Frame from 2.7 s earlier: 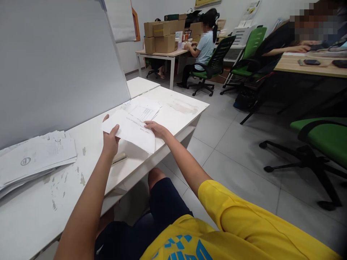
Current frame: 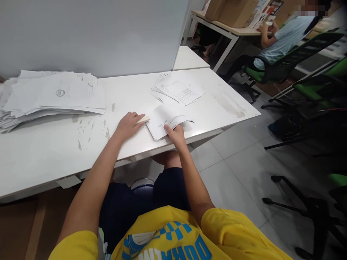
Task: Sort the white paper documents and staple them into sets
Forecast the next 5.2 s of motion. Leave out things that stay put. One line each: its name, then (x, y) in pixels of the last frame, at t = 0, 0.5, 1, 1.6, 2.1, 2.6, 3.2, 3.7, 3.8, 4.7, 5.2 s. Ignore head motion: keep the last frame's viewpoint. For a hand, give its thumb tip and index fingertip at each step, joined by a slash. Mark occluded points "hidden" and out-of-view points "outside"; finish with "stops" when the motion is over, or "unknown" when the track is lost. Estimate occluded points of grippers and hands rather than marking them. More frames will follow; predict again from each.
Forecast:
white paper set with printed title: (165, 121) (166, 122) (167, 123) (81, 87) (47, 100) (45, 95) stops
white paper set with printed table: (180, 89) (180, 89) (180, 89) (180, 89) (180, 89) (180, 89) (179, 88) (169, 84) (174, 80) (169, 129) (167, 117)
cream stapler: (142, 120) (141, 124) (142, 124) (140, 124) (134, 124) (134, 124) (134, 124) (134, 124) (134, 124) hidden hidden
left hand: (144, 123)/(145, 115) (144, 126)/(146, 119) (143, 127)/(145, 120) (143, 125)/(143, 119) (124, 109)/(132, 112) unknown
right hand: (164, 125)/(164, 128) (164, 128)/(164, 129) (165, 129)/(165, 129) (80, 90)/(82, 96) (14, 115)/(31, 118) (102, 105)/(97, 102) (171, 98)/(176, 96) (180, 94)/(177, 90) (183, 98)/(180, 90) (180, 120)/(178, 113) (174, 116)/(172, 111)

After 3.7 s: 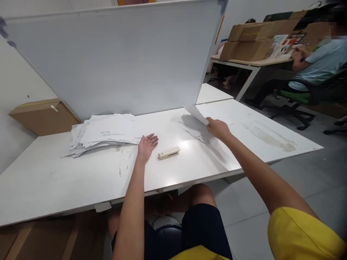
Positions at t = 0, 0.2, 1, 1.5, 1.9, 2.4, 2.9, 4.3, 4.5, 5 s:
white paper set with printed table: (198, 116) (204, 114) (206, 161) (203, 148) (196, 131) (193, 127) (193, 131) (206, 155) (204, 156) (192, 123)
cream stapler: (169, 153) (169, 153) hidden hidden hidden hidden hidden (175, 148) (176, 149) (175, 151)
left hand: (144, 135)/(153, 134) (144, 134)/(153, 134) (182, 144)/(184, 143) (179, 141)/(179, 134) (181, 137)/(177, 127) (179, 132)/(173, 119) (179, 133)/(172, 121) (172, 149)/(174, 144) (173, 151)/(175, 146) (174, 153)/(176, 148)
right hand: (210, 124)/(207, 120) (215, 129)/(211, 121) (215, 151)/(212, 144) (207, 147)/(205, 141) (206, 136)/(204, 138) (206, 133)/(202, 131) (198, 143)/(197, 137) (199, 160)/(200, 166) (199, 160)/(200, 166) (176, 140)/(175, 138)

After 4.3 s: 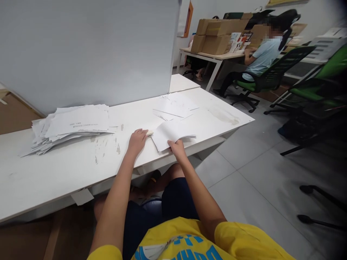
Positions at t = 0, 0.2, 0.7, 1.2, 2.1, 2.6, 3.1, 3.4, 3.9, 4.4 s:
white paper set with printed table: (172, 134) (171, 136) (158, 105) (75, 125) (72, 121) stops
left hand: (146, 135)/(148, 131) (147, 136)/(149, 132) (148, 138)/(150, 134) (149, 140)/(148, 129) (142, 131)/(140, 123) (142, 132)/(141, 126) (141, 132)/(142, 127) stops
right hand: (169, 141)/(169, 146) (168, 141)/(169, 145) (144, 124)/(145, 123) (76, 139)/(76, 134) (180, 116)/(184, 113) (175, 114)/(182, 110) unknown

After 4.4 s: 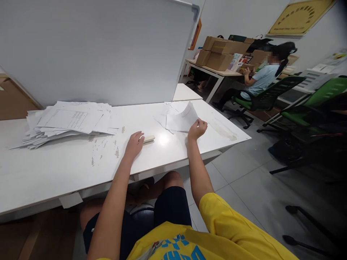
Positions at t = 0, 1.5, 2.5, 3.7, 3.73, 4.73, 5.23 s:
white paper set with printed rectangle: (182, 119) (179, 162) (174, 144) (176, 150) (176, 150) (179, 150) (110, 108)
cream stapler: (147, 139) (147, 139) (151, 137) (150, 139) (150, 139) (149, 143) (150, 147)
left hand: (143, 137)/(145, 135) (164, 171)/(165, 174) (149, 138)/(153, 134) (151, 141)/(155, 138) (151, 141)/(155, 138) (154, 143)/(158, 142) (156, 146)/(160, 145)
right hand: (199, 122)/(197, 118) (200, 170)/(201, 163) (188, 149)/(186, 145) (190, 156)/(188, 153) (190, 156)/(188, 153) (195, 155)/(195, 153) (140, 121)/(142, 116)

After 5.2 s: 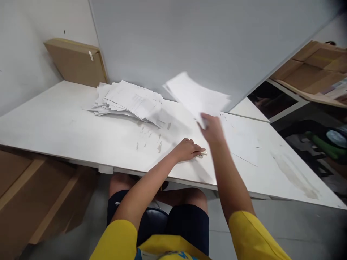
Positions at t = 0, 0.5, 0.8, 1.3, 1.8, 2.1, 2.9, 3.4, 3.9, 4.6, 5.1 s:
white paper set with printed rectangle: (196, 97) (160, 95) (195, 101) stops
thin blank white paper set: hidden hidden (255, 132) (255, 155) (259, 169) (268, 171) (255, 144) (254, 142) (241, 149) (280, 173) (260, 174)
loose white printed sheets: hidden hidden hidden (241, 140) (249, 154) (295, 164) stops
cream stapler: (201, 152) (205, 147) (223, 150) (223, 150) (223, 150) (223, 150) hidden hidden hidden (215, 144) (214, 148)
left hand: (201, 152)/(202, 153) (198, 150)/(197, 144) (198, 137)/(196, 139) (194, 135)/(194, 137) (202, 143)/(201, 141) (226, 170)/(234, 164) (215, 157)/(209, 129) (214, 157)/(205, 127) (211, 148)/(200, 127) (210, 146)/(215, 136) (212, 149)/(211, 141)
right hand: (196, 120)/(199, 114) (165, 97)/(168, 94) (219, 115)/(223, 109) (234, 155)/(237, 150) (262, 196)/(261, 179) (295, 201)/(288, 184) (250, 160)/(240, 155) (261, 158)/(248, 149) (255, 161)/(254, 146) (255, 184)/(250, 188) (234, 171)/(228, 176)

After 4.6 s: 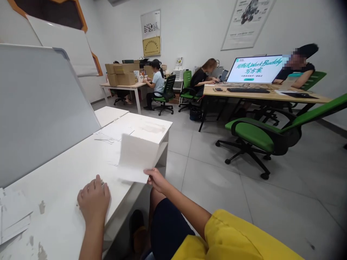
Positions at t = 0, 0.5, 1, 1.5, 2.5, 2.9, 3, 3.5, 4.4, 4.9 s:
thin blank white paper set: (137, 159) (134, 169) (134, 174) (134, 174) (136, 180) (137, 182) (137, 182) (134, 183) (129, 180) (72, 199)
cream stapler: (102, 182) (106, 183) (106, 184) (106, 183) (107, 184) (107, 185) (107, 185) (107, 185) (110, 187) hidden
left hand: (103, 186)/(98, 175) (107, 185)/(103, 178) (107, 185)/(103, 179) (106, 186)/(103, 179) (107, 186)/(104, 179) (107, 187)/(104, 179) (108, 187)/(105, 179) (108, 187)/(105, 178) (111, 190)/(108, 185) (110, 189)/(109, 180)
right hand: (142, 173)/(146, 176) (130, 180)/(134, 186) (131, 185)/(135, 190) (133, 187)/(134, 192) (135, 194)/(138, 207) (134, 195)/(138, 208) (133, 196)/(137, 208) (129, 198)/(132, 208) (123, 188)/(124, 198) unknown

